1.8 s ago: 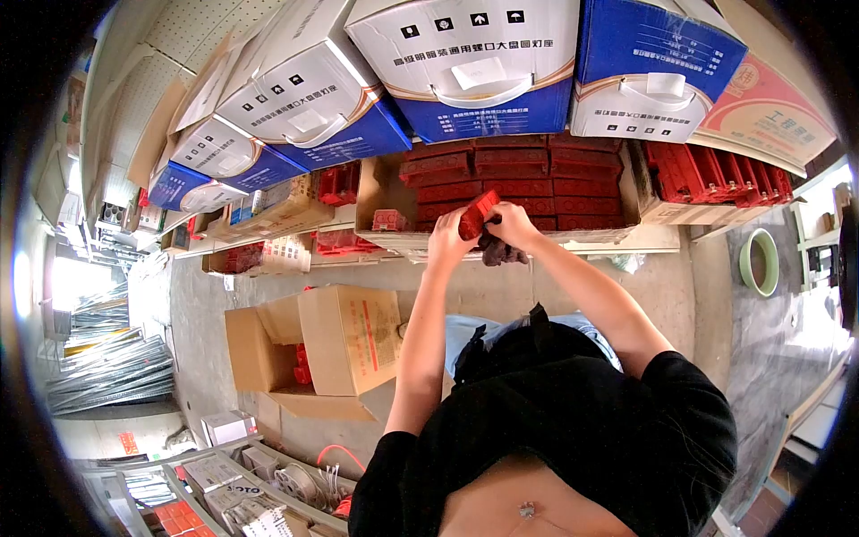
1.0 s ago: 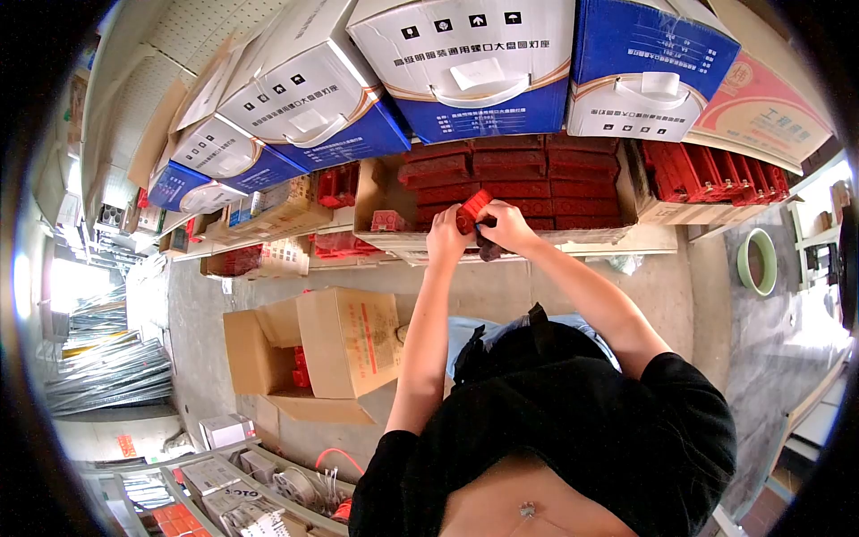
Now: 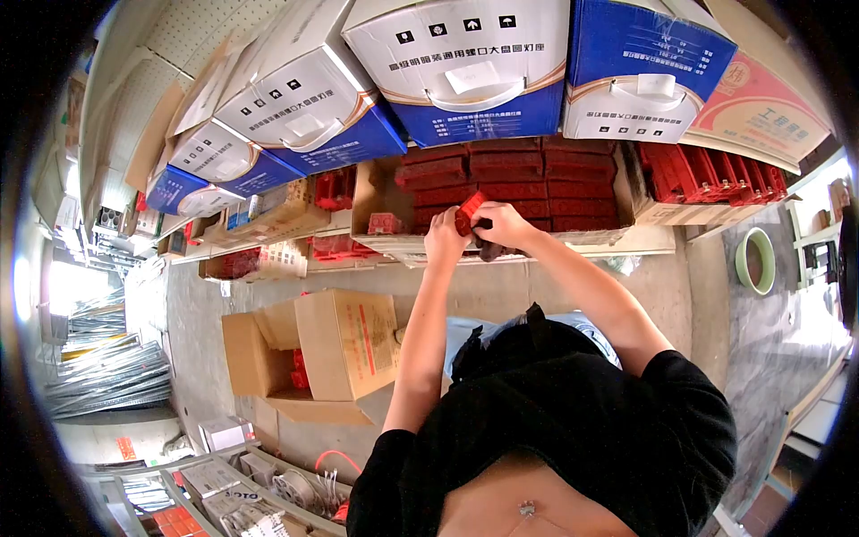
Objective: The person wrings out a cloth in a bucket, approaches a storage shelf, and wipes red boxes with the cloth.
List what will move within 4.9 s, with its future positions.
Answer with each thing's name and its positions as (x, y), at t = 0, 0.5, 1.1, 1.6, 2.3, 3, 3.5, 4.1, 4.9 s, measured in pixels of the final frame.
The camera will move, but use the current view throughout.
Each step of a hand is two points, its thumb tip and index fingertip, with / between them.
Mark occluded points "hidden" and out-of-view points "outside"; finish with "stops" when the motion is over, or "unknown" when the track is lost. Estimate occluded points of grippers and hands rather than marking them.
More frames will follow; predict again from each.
red plastic junction box: (468, 212) (462, 208) (464, 208) (465, 218) (463, 215) (467, 211) (466, 219) (455, 240) (480, 219)
dark brown cloth: (490, 247) (501, 235) (502, 235) (509, 237) (479, 245) (455, 250) (506, 238) (466, 216) (493, 210)
left hand: (466, 230)/(454, 206) (420, 218)/(433, 217) (450, 238)/(433, 218) (461, 246)/(436, 228) (463, 242)/(440, 231) (458, 240)/(440, 232) (461, 247)/(439, 234) (465, 248)/(440, 232) (472, 243)/(451, 223)
right hand: (479, 229)/(475, 220) (505, 191)/(504, 182) (506, 199)/(503, 188) (508, 195)/(512, 192) (471, 229)/(470, 225) (450, 247)/(449, 246) (521, 192)/(526, 188) (482, 185)/(483, 181) (499, 205)/(504, 194)

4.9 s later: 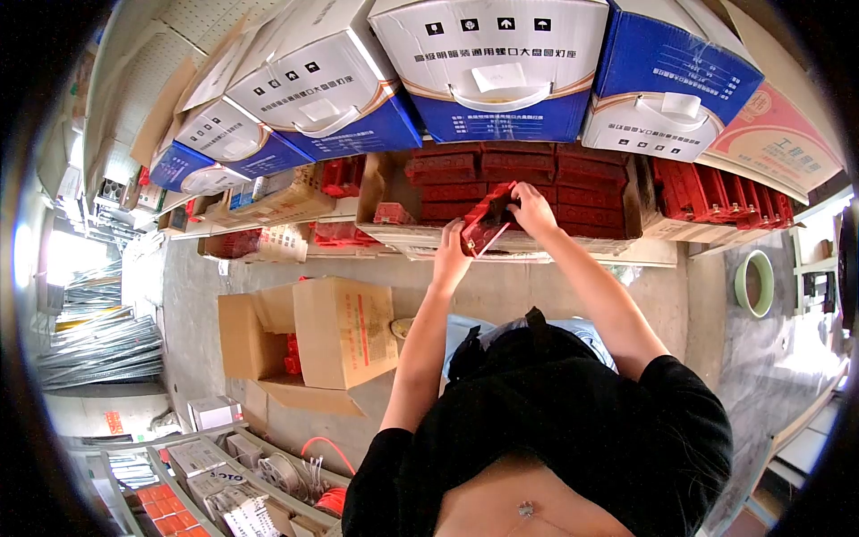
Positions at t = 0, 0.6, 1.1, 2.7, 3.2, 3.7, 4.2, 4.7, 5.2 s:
red plastic junction box: (489, 219) (490, 220) (496, 211) (495, 203) (492, 202) (490, 206) (484, 218) stops
dark brown cloth: (502, 211) (505, 223) (481, 241) (483, 233) (480, 229) (481, 223) (536, 203) (571, 206) (516, 210)
left hand: (479, 243)/(460, 221) (482, 247)/(478, 228) (477, 241)/(463, 221) (473, 234)/(462, 214) (469, 230)/(461, 214) (478, 233)/(455, 212) stops
right hand: (509, 206)/(514, 196) (504, 226)/(508, 209) (494, 259)/(485, 237) (483, 255)/(480, 237) (479, 252)/(477, 237) (481, 222)/(480, 219) (571, 186)/(559, 187) (542, 196)/(536, 200) (491, 238)/(486, 224)

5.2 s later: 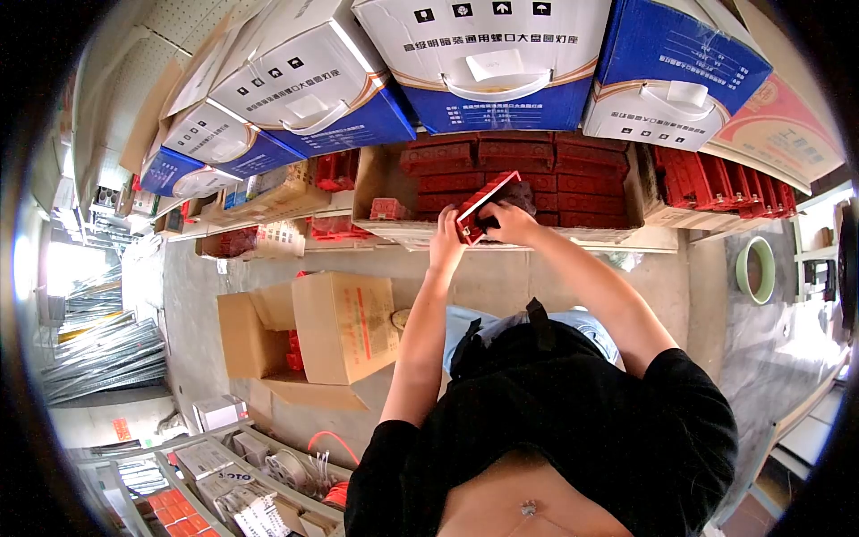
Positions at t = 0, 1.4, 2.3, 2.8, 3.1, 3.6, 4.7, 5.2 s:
red plastic junction box: (486, 204) (488, 199) (483, 206) (468, 215) (459, 222) (464, 209) (462, 164) (464, 201)
dark brown cloth: (515, 200) (515, 203) (554, 186) (502, 199) (517, 208) (507, 212) (481, 212) (424, 220)
left hand: (474, 232)/(452, 210) (470, 222)/(453, 207) (470, 232)/(445, 210) (450, 234)/(432, 219) (451, 241)/(417, 216) (455, 233)/(435, 203) (443, 216)/(450, 195) (403, 211)/(397, 198)
right hand: (491, 230)/(485, 215) (486, 232)/(484, 213) (581, 173)/(587, 166) (507, 203)/(505, 192) (486, 226)/(480, 212) (484, 231)/(478, 218) (494, 183)/(502, 180) (493, 202)/(498, 197)

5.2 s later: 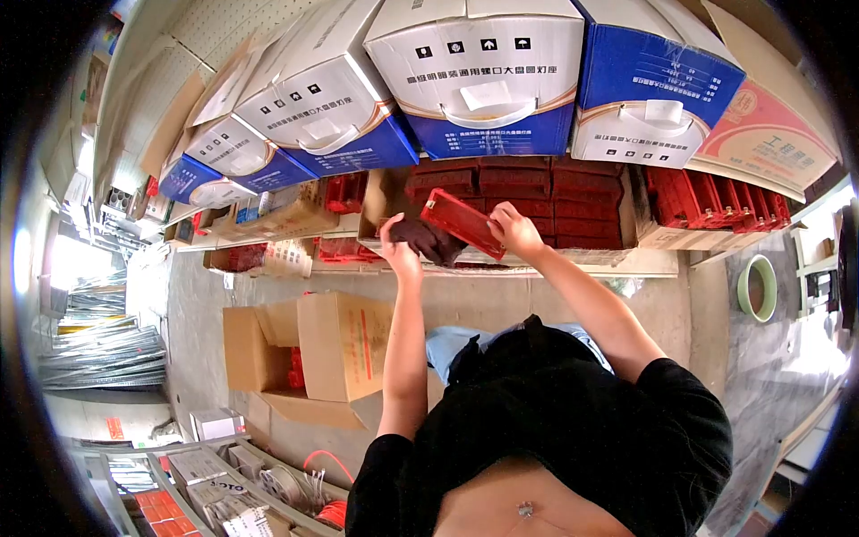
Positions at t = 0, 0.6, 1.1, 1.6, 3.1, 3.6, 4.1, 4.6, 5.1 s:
red plastic junction box: (463, 223) (461, 216) (459, 218) (458, 221) (479, 231) (472, 217) (460, 217) (434, 210) (447, 224)
dark brown cloth: (425, 239) (452, 247) (454, 255) (460, 259) (466, 255) (484, 258) (479, 261) (465, 236) (502, 230)
left hand: (406, 231)/(401, 218) (484, 249)/(477, 237) (490, 264)/(484, 246) (493, 268)/(484, 248) (469, 232)/(463, 223) (468, 232)/(459, 225) (460, 227)/(454, 226) (428, 211)/(432, 226) (437, 210)/(428, 216)
right hand: (490, 224)/(495, 220) (490, 238)/(495, 222) (486, 235)/(485, 221) (486, 237)/(482, 223) (495, 227)/(491, 226) (496, 227)/(492, 218) (504, 211)/(499, 204) (471, 249)/(481, 221) (511, 215)/(501, 201)

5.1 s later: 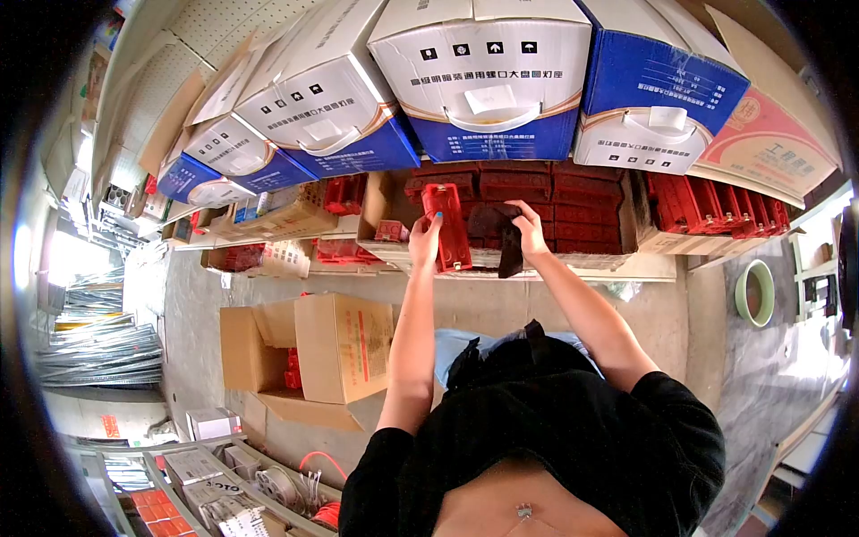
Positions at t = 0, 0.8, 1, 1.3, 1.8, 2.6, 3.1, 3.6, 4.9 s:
red plastic junction box: (447, 227) (465, 232) (470, 226) (467, 218) (461, 214) (472, 229) stops
dark brown cloth: (502, 234) (476, 240) (479, 262) (461, 259) (455, 255) (489, 235) (476, 247) (490, 235) (514, 238)
left hand: (437, 213)/(428, 218) (460, 240)/(452, 226) (456, 235)/(451, 224) (452, 234)/(449, 224) (449, 235)/(443, 224) (465, 241)/(461, 226) (475, 219)/(468, 225) (459, 250)/(459, 230) (456, 257)/(459, 233)
right hand: (512, 219)/(502, 205) (475, 246)/(475, 226) (464, 259)/(457, 243) (461, 261)/(452, 256) (468, 256)/(461, 248) (487, 229)/(486, 217) (476, 250)/(472, 237) (491, 238)/(492, 223) (506, 221)/(510, 202)

